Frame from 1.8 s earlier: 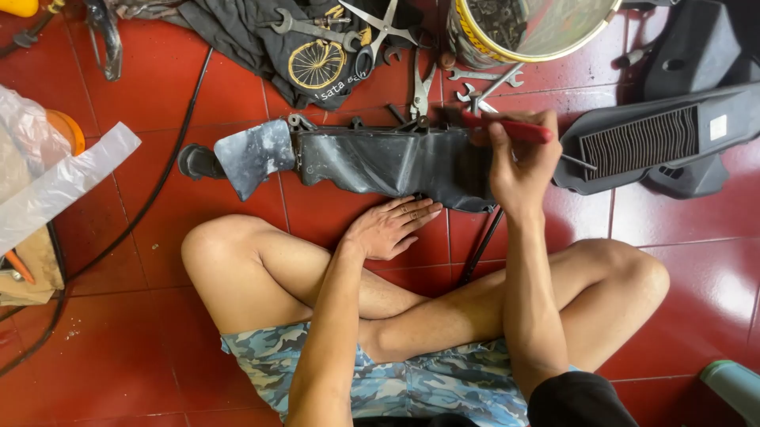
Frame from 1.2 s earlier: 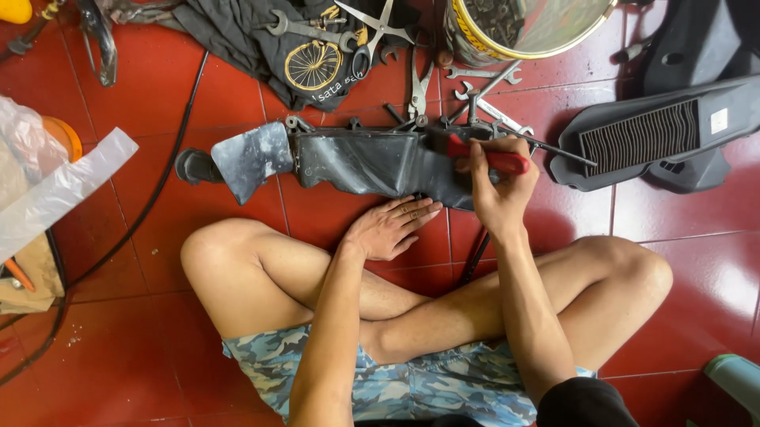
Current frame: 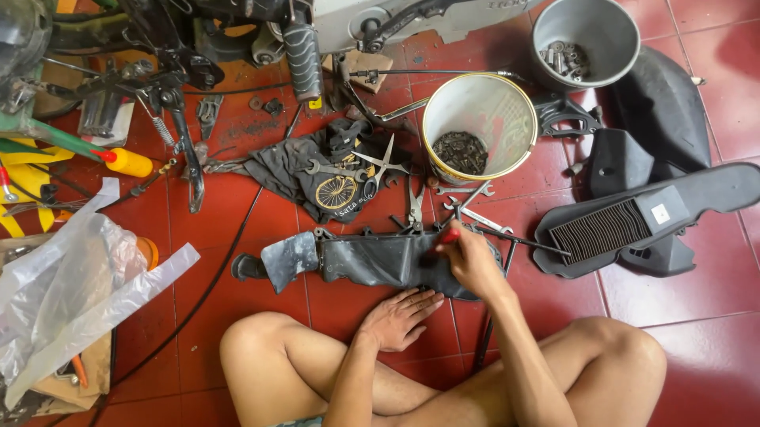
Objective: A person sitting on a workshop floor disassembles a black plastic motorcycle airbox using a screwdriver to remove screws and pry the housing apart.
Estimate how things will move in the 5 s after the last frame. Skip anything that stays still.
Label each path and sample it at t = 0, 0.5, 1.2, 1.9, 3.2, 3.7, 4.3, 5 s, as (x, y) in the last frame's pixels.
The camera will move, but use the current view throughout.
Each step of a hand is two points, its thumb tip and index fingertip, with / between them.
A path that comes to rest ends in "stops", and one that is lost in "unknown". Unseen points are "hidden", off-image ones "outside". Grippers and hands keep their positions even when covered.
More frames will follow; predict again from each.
black plastic motorcycle airbox: (366, 260) (366, 260) (366, 260) (366, 260) (365, 281) (382, 282) (382, 280) (389, 274)
red-handled paintbrush: (445, 241) (444, 232) (451, 233) (455, 283) (482, 318) (492, 296) (531, 305) (461, 327)
left hand: (424, 328)/(440, 298) (424, 327)/(438, 302) (428, 327)/(442, 301) (416, 326)/(429, 298) (396, 288)/(393, 271) (394, 305)/(387, 259) (396, 299)/(388, 262) (404, 291)/(395, 257)
right hand: (445, 250)/(444, 245) (452, 232)/(451, 228) (447, 235)/(450, 234) (452, 283)/(449, 276) (474, 323)/(475, 312) (478, 309)/(493, 305) (525, 307)/(524, 308) (458, 325)/(455, 317)

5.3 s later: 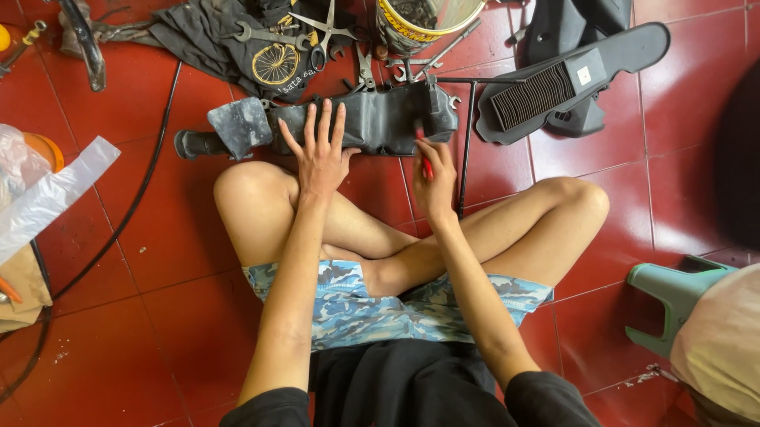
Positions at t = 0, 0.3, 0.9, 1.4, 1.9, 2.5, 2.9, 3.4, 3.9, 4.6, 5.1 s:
black plastic motorcycle airbox: (338, 125) (337, 124) (333, 125) (348, 119) (353, 114) (352, 114) (352, 110) (350, 110) (350, 107) stops
red-handled paintbrush: (424, 154) (410, 144) (414, 157) (467, 150) (470, 146) (460, 143) (492, 94) (489, 100) (481, 164) (463, 162) (448, 157)
left hand: (359, 148)/(344, 106) (358, 148)/(346, 105) (357, 149)/(345, 107) (361, 146)/(345, 103) (366, 141)/(348, 99) (369, 141)/(346, 101) (365, 139)/(346, 97) stops
right hand: (418, 152)/(416, 141) (402, 146)/(396, 139) (409, 152)/(401, 149) (473, 148)/(461, 143) (478, 141)/(466, 136) (463, 137)/(452, 135) (492, 80)/(485, 88) (484, 92)/(480, 101) (486, 159)/(476, 155) (463, 154)/(453, 153) (449, 151)/(442, 150)

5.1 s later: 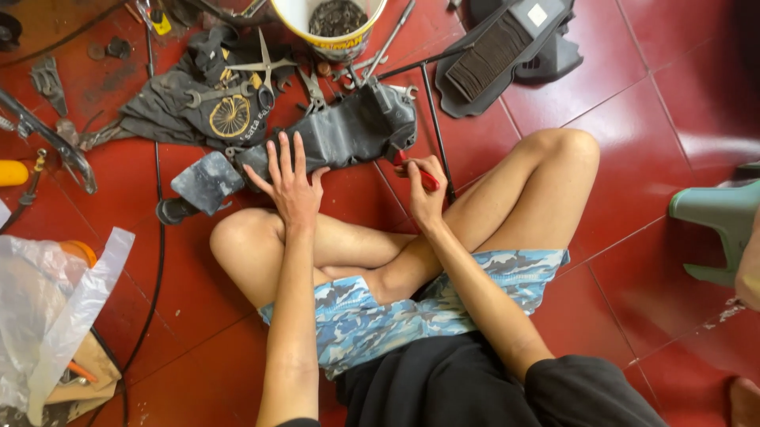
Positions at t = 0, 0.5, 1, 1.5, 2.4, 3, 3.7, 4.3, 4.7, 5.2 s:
black plastic motorcycle airbox: (306, 140) (304, 139) (307, 140) (303, 137) (299, 142) (286, 157) (273, 159) (272, 159) (275, 159) (279, 160)
red-handled paintbrush: (411, 166) (409, 163) (423, 162) (424, 163) (385, 176) (351, 122) (344, 94) (345, 93) (339, 80) (335, 89)
left hand: (331, 165)/(298, 135) (330, 161)/(297, 133) (331, 163)/(299, 134) (329, 161)/(298, 130) (326, 163)/(292, 135) (318, 170)/(290, 138) (314, 165)/(283, 136) (312, 164)/(282, 136) (313, 163)/(283, 135) (321, 159)/(304, 136)
right hand: (410, 160)/(403, 160) (404, 159)/(395, 162) (423, 154)/(415, 147) (425, 155)/(416, 145) (377, 176)/(369, 164) (350, 122)/(342, 115) (347, 85)/(345, 85) (340, 87)/(337, 89) (342, 71)/(338, 67) (318, 82)/(313, 76)

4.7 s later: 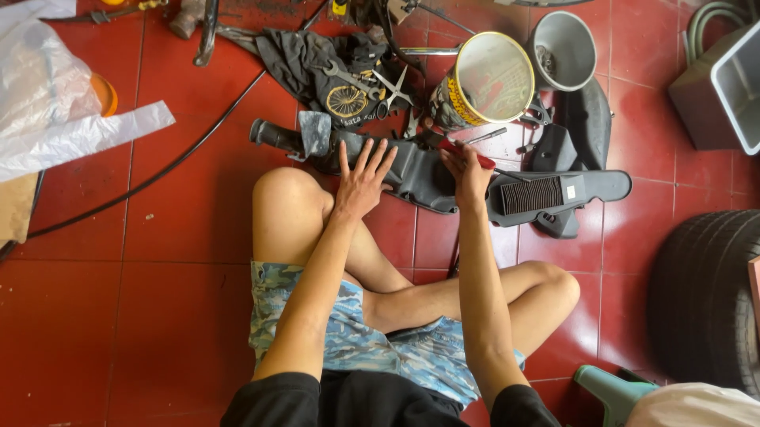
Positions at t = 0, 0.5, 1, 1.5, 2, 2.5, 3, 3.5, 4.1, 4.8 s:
red-handled paintbrush: (457, 149) (463, 152) (382, 112) (361, 101) (355, 121) (360, 116) (365, 124) (361, 128) (364, 128) (406, 106)
left hand: (389, 184)/(397, 149) (394, 186)/(404, 162) (396, 189)/(405, 166) (394, 184)/(407, 162) (399, 180)/(411, 159) (400, 179)/(409, 159) (400, 178)/(410, 159) (398, 181)/(412, 164) (394, 190)/(409, 170) (404, 197)/(408, 165)
right hand: (466, 146)/(462, 142) (459, 139)/(454, 133) (366, 105)/(367, 111) (353, 98)/(358, 103) (343, 122)/(343, 127) (351, 116)/(349, 118) (354, 118)/(356, 121) (348, 128)/(352, 130) (359, 126)/(357, 125) (403, 98)/(409, 102)

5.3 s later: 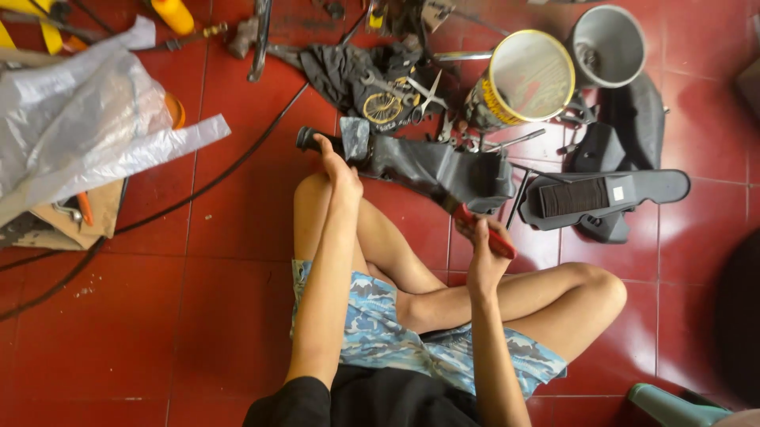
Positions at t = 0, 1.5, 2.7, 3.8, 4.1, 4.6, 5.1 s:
black plastic motorcycle airbox: (413, 164) (491, 242) (489, 279) (501, 316) (509, 332) (490, 319) (481, 309)
red-handled paintbrush: (477, 225) (522, 304) (559, 288) (577, 319) (579, 307) (494, 229) (519, 228)
left hand: (315, 123)/(325, 140) (469, 251)/(467, 223) (472, 335)/(473, 284) (509, 417)/(506, 362) (513, 426)/(536, 390) (512, 420)/(532, 385) (510, 421)/(522, 379)
right hand: (483, 220)/(477, 218) (498, 293)/(508, 290) (539, 289)/(546, 289) (581, 361)/(569, 321) (551, 313)/(543, 288) (491, 219)/(474, 227) (498, 249)/(494, 222)

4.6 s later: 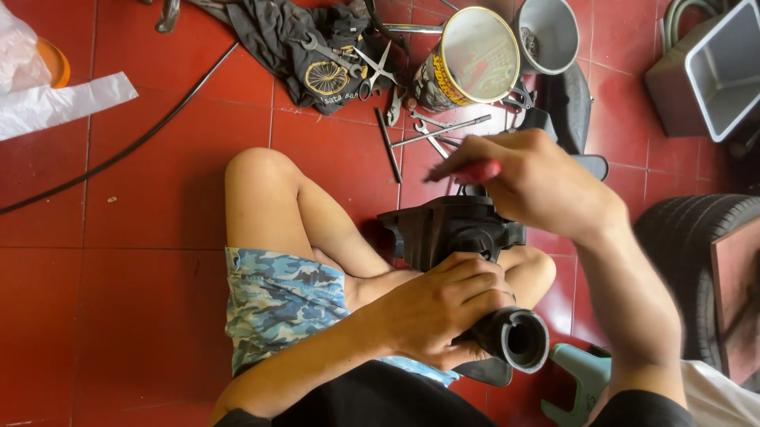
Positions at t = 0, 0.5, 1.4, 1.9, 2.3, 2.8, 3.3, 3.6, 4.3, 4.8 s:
black plastic motorcycle airbox: (467, 261) (458, 253) (449, 255) (464, 253) (498, 249) (528, 209) (544, 204) (540, 199) (559, 205) (558, 199)
red-handled paintbrush: (465, 173) (492, 167) (506, 220) (610, 257) (599, 228) (621, 210) (639, 228) (624, 224) (614, 245) (566, 243)
left hand: (496, 346)/(511, 311) (495, 347)/(503, 308) (467, 348)/(485, 311) (461, 338)/(479, 306) (474, 314)/(499, 284) (525, 255)/(512, 256) (539, 247)/(529, 253) (538, 248)/(527, 254) (554, 252)/(543, 256) (547, 227)/(521, 234)
right hand: (463, 163)/(446, 174) (472, 192)/(469, 164) (490, 239)/(492, 227) (620, 290)/(598, 261) (587, 242)/(622, 220) (621, 210)/(652, 204) (616, 221)/(663, 237) (602, 218)/(649, 232) (601, 240)/(615, 260) (568, 242)/(579, 248)

